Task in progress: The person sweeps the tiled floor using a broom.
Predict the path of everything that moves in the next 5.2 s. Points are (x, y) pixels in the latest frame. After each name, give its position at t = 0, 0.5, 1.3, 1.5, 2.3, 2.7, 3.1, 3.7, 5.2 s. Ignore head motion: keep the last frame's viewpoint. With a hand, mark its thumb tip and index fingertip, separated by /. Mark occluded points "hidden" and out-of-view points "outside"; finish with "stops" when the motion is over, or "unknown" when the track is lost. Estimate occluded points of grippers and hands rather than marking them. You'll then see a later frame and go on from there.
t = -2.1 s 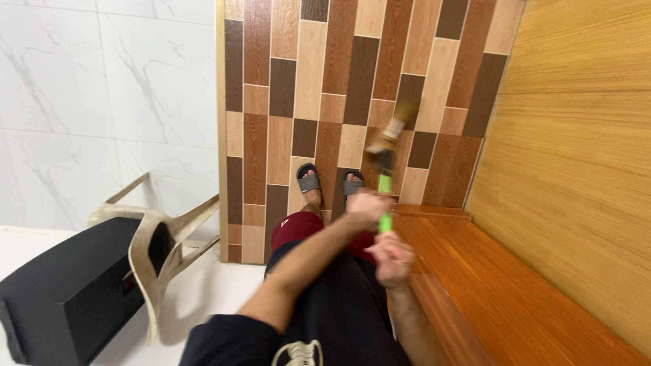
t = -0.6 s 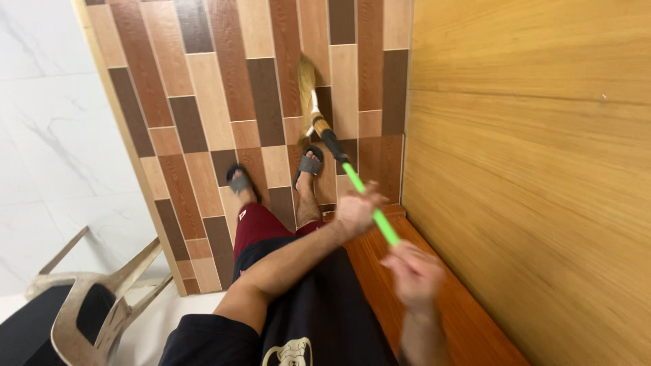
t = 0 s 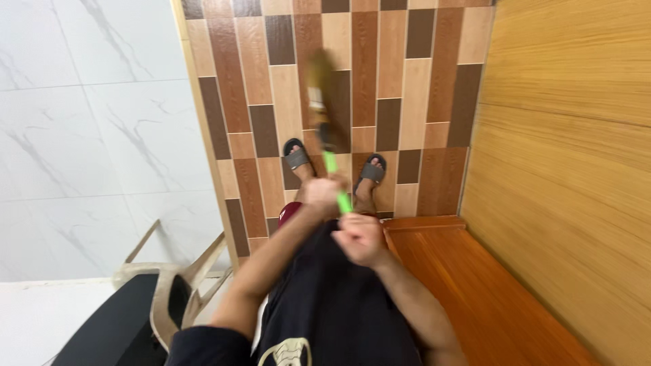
straw broom with green handle: (329, 150) (260, 137) (365, 72) (355, 60) (276, 52) (182, 27) outside outside outside
left hand: (344, 193)/(343, 187) (315, 177)/(316, 172) (378, 125)/(374, 118) (389, 109)/(382, 103) (321, 101)/(318, 100) (265, 56)/(254, 50) (477, 59)/(455, 60) (508, 38)/(501, 34) outside
right hand: (339, 230)/(354, 237) (324, 212)/(332, 210) (403, 141)/(418, 149) (437, 119)/(434, 127) (307, 114)/(316, 119) (267, 40)/(278, 66) (471, 57)/(478, 77) outside/(565, 18) outside

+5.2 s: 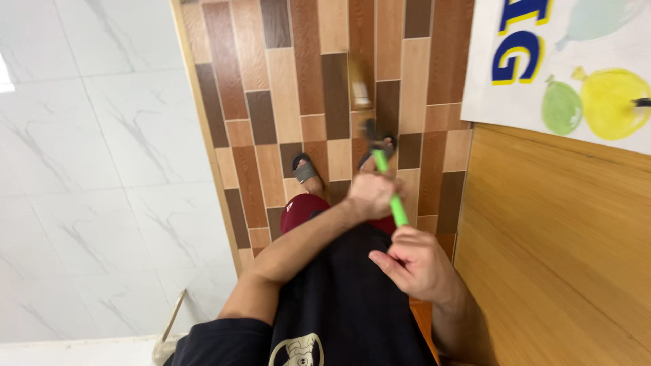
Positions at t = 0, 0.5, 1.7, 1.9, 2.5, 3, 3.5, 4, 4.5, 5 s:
straw broom with green handle: (377, 148) (427, 114) (201, 92) (209, 86) (483, 49) (408, 29) outside outside outside outside
left hand: (403, 197)/(393, 191) (428, 166)/(426, 161) (256, 125)/(252, 125) (282, 126)/(273, 111) (496, 118)/(484, 103) (443, 88)/(431, 83) (500, 38)/(488, 34) (279, 60)/(275, 55) (331, 16)/(307, 29) outside
right hand: (372, 258)/(397, 267) (454, 187)/(470, 197) (250, 142)/(263, 147) (290, 137)/(304, 151) (470, 140)/(489, 159) (496, 82)/(493, 100) (509, 38)/(515, 56) (257, 50)/(281, 49) outside outside

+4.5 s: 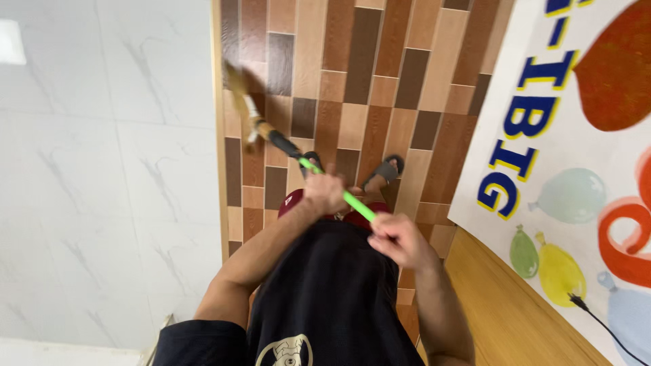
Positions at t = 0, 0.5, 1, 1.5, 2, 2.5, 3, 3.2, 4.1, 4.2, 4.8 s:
straw broom with green handle: (301, 159) (499, 143) (527, 108) (338, 79) (293, 42) (575, 31) (477, 18) (535, 6) outside outside outside
left hand: (356, 191)/(335, 186) (484, 187)/(478, 179) (550, 168)/(531, 163) (362, 131)/(357, 130) (360, 92)/(358, 92) (576, 117)/(571, 114) (516, 78)/(519, 74) (583, 83)/(574, 82) outside/(284, 8) outside/(313, 3) (545, 6)/(536, 4)
right hand: (370, 239)/(389, 243) (485, 210)/(496, 221) (570, 214)/(585, 228) (378, 137)/(385, 148) (390, 90)/(386, 92) (601, 124)/(590, 135) (635, 68)/(626, 95) outside outside outside outside

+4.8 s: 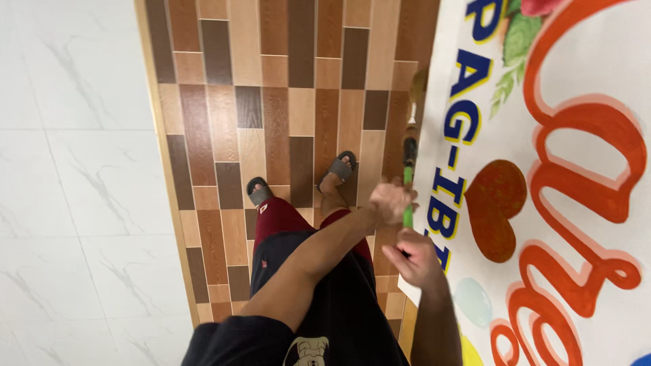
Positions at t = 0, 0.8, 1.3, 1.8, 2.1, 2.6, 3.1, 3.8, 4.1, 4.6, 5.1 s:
straw broom with green handle: (409, 166) (411, 128) (177, 115) (239, 101) (407, 89) (371, 54) (432, 41) outside outside outside outside
left hand: (408, 211)/(405, 203) (426, 184)/(425, 171) (221, 154)/(217, 150) (304, 154)/(303, 144) (412, 155)/(413, 146) (374, 124)/(365, 109) (437, 104)/(432, 97) (270, 41)/(253, 45) (405, 30)/(402, 24) (408, 18)/(400, 9) outside
right hand: (384, 250)/(402, 259) (439, 219)/(433, 230) (208, 175)/(225, 183) (316, 176)/(327, 192) (397, 167)/(411, 186) (391, 113)/(394, 122) (438, 95)/(441, 110) (269, 15)/(276, 29) (399, 7)/(433, 24) outside outside

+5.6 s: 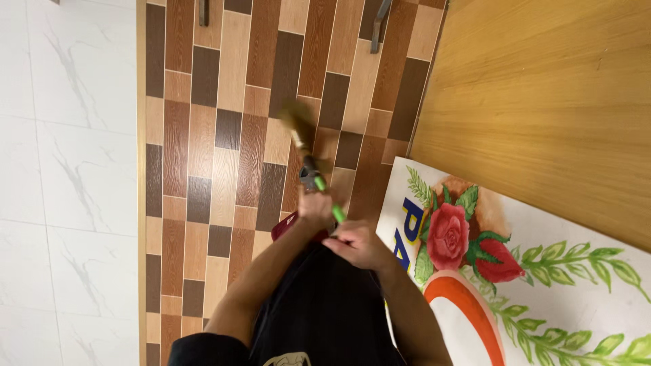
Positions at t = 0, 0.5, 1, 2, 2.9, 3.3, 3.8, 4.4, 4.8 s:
straw broom with green handle: (317, 176) (415, 152) (435, 141) (330, 111) (317, 78) (351, 29) (152, 91) outside (226, 1)
left hand: (338, 210)/(331, 201) (449, 206)/(439, 199) (464, 189)/(457, 185) (384, 154)/(379, 147) (382, 109)/(373, 105) (388, 79)/(386, 72) (220, 110)/(219, 113) (356, 24)/(358, 21) (293, 44)/(288, 37)
right hand: (326, 239)/(347, 243) (452, 247)/(467, 269) (486, 209)/(496, 222) (408, 164)/(409, 170) (435, 92)/(432, 101) (377, 84)/(387, 91) (202, 99)/(215, 101) (308, 36)/(324, 33) (257, 46)/(273, 33)

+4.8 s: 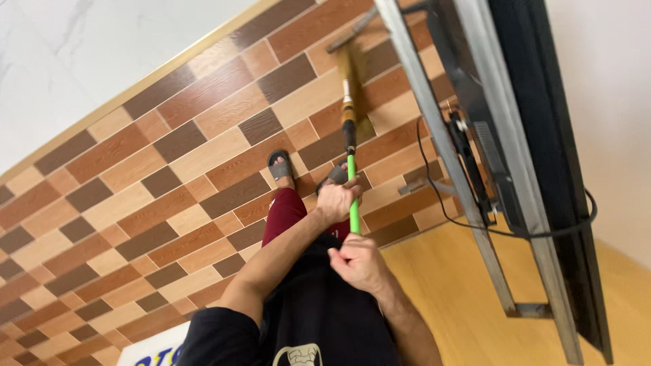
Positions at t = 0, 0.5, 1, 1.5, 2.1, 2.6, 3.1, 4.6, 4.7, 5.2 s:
straw broom with green handle: (351, 155) (306, 152) (133, 60) outside outside (167, 224) (158, 183) outside outside (120, 277)
left hand: (358, 203)/(360, 196) (324, 200)/(321, 196) (212, 110)/(208, 112) (349, 61)/(345, 54) (216, 13)/outside (193, 178)/(195, 178) (184, 146)/(187, 151) outside outside (135, 223)/(151, 228)
right hand: (335, 253)/(351, 264) (289, 229)/(304, 242) (183, 138)/(193, 146) (310, 66)/(307, 89) outside (195, 200)/(192, 174) (179, 201)/(184, 192) outside outside (66, 272)/(65, 260)

